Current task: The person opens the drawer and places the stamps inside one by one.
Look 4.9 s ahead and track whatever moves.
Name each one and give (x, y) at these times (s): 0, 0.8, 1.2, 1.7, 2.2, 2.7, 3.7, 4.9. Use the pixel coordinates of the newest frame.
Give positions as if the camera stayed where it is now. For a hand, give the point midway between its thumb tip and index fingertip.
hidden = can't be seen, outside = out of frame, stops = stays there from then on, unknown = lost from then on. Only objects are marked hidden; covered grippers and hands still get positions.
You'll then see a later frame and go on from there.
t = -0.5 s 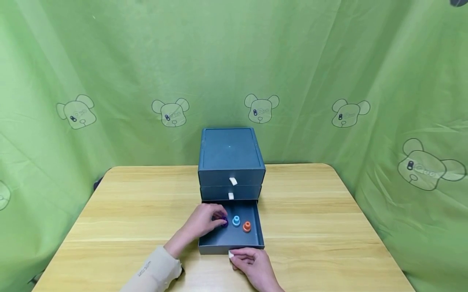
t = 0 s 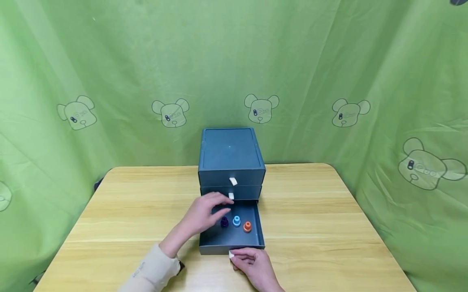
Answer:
dark blue drawer with white pull tab: (232, 231) (232, 232) (231, 232) (232, 231) (231, 231) (231, 228) (231, 223) (230, 217)
left hand: (243, 205) (222, 161) (223, 165) stops
right hand: (242, 253) (242, 254) (241, 254) (241, 252) (241, 251) (241, 247) (241, 238) (241, 226)

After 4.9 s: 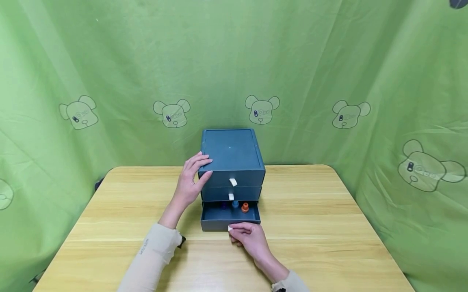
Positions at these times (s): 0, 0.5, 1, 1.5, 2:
dark blue drawer with white pull tab: (230, 217) (230, 214) (230, 211) (230, 208) (229, 207)
right hand: (241, 227) (241, 221) (241, 215) (241, 211) (241, 209)

